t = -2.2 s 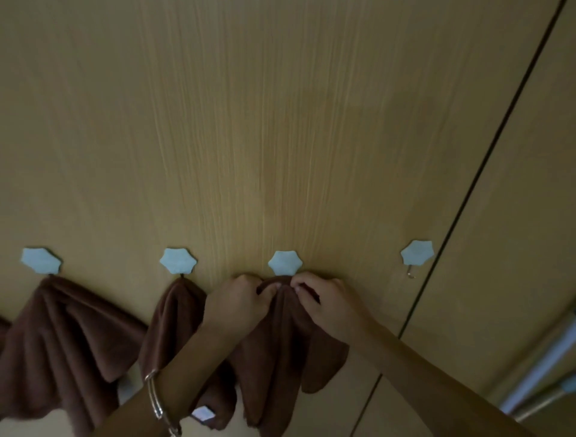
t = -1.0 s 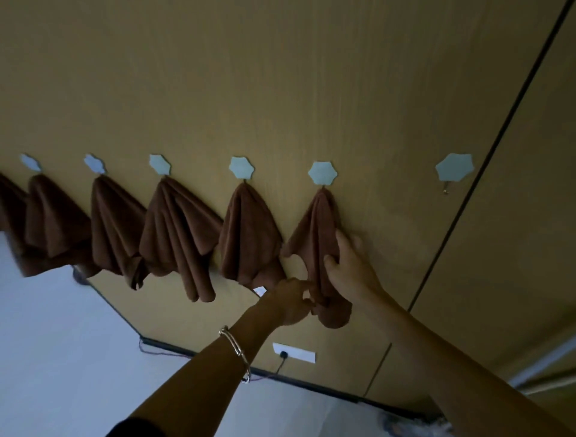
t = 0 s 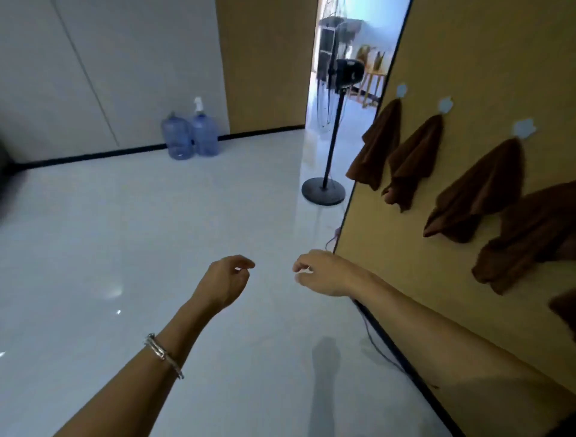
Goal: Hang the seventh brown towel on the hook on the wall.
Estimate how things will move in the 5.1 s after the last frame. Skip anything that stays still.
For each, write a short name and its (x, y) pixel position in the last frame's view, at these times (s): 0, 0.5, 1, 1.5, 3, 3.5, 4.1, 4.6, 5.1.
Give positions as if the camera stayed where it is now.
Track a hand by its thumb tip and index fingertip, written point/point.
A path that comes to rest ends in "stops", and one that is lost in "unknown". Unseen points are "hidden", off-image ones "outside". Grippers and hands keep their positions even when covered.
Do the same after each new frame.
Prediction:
left hand: (242, 269)/(256, 263) (148, 278)/(162, 275) outside outside unknown
right hand: (296, 272)/(293, 269) (196, 259)/(195, 261) (20, 327)/(22, 335) outside outside unknown

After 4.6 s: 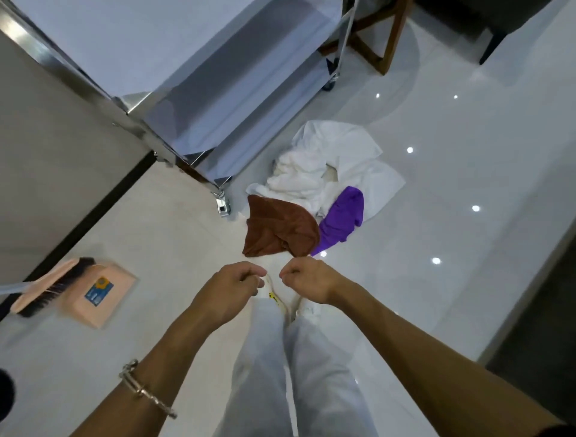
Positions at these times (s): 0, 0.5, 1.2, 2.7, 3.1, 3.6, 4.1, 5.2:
brown towel: (280, 226) (280, 226) (287, 226) (287, 213) (373, 9) outside outside outside
left hand: (256, 275)/(269, 272) (282, 248)/(288, 250) (287, 222)/(290, 214) (331, 160)/(330, 156) outside unknown
right hand: (284, 274)/(279, 276) (299, 244)/(295, 249) (313, 229)/(313, 236) (316, 174)/(318, 173) outside unknown

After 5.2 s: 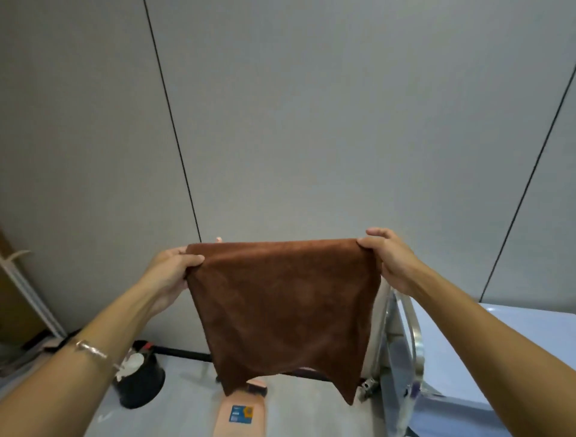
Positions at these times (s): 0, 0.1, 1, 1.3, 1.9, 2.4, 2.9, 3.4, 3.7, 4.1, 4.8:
brown towel: (288, 311) (257, 313) (142, 287) (105, 280) outside outside outside outside outside outside outside
left hand: (202, 262)/(209, 253) (172, 261)/(172, 244) (42, 268)/(49, 261) outside outside outside outside outside outside outside outside
right hand: (357, 242)/(361, 234) (331, 245)/(331, 238) (202, 228)/(203, 223) (160, 224)/(158, 225) (15, 222)/(15, 228) outside outside outside outside outside outside

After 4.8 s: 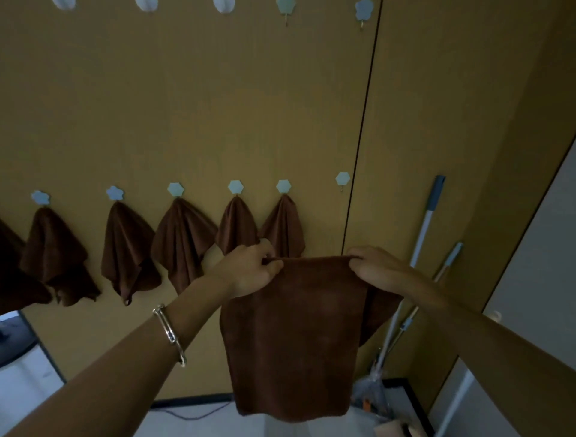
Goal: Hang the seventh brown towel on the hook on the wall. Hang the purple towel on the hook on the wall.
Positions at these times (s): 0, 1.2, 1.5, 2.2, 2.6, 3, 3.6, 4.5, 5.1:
brown towel: (295, 333) (357, 227) (345, 212) (339, 207) (340, 212) (344, 215) (346, 216) (338, 225) hidden
left hand: (281, 261)/(276, 264) (339, 203)/(340, 207) (342, 190)/(337, 195) (334, 196)/(336, 189) (336, 197)/(337, 196) (339, 196)/(344, 186) (335, 224)/(332, 210) (218, 274)/(224, 271) outside
right hand: (346, 258)/(342, 271) (355, 206)/(355, 210) (351, 194)/(351, 196) (346, 189)/(343, 191) (347, 196)/(342, 189) (346, 201)/(340, 187) (355, 227)/(349, 217) (251, 274)/(241, 275) outside

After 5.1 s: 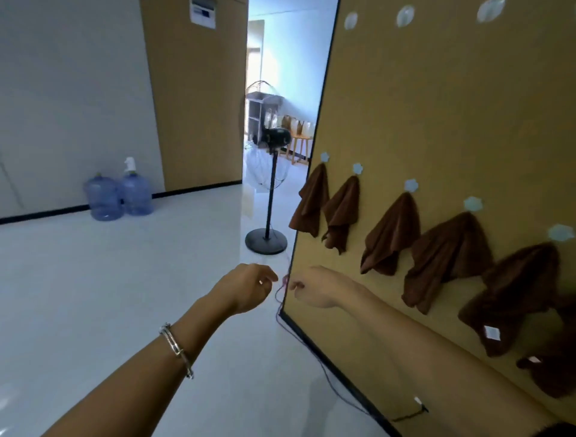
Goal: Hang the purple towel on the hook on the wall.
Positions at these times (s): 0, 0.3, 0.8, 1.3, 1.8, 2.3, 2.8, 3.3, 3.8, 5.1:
left hand: (270, 278)/(278, 275) (139, 334)/(154, 328) outside outside unknown
right hand: (296, 285)/(287, 282) (173, 318)/(168, 318) outside outside unknown

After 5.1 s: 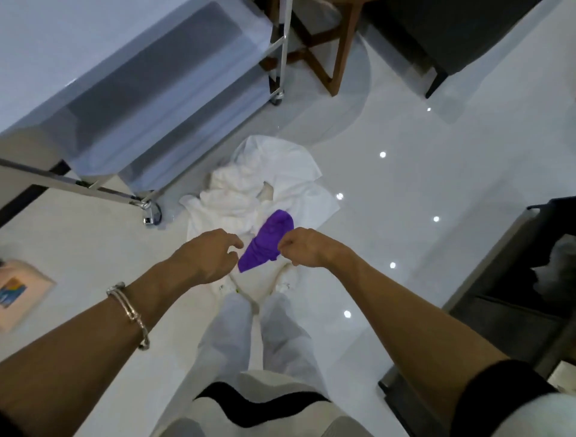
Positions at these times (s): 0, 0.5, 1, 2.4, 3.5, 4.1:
purple towel: (267, 240) (267, 240) (270, 238) (262, 110) outside outside
right hand: (286, 247)/(282, 250) (280, 236)/(281, 243) (279, 237)/(279, 234) outside unknown

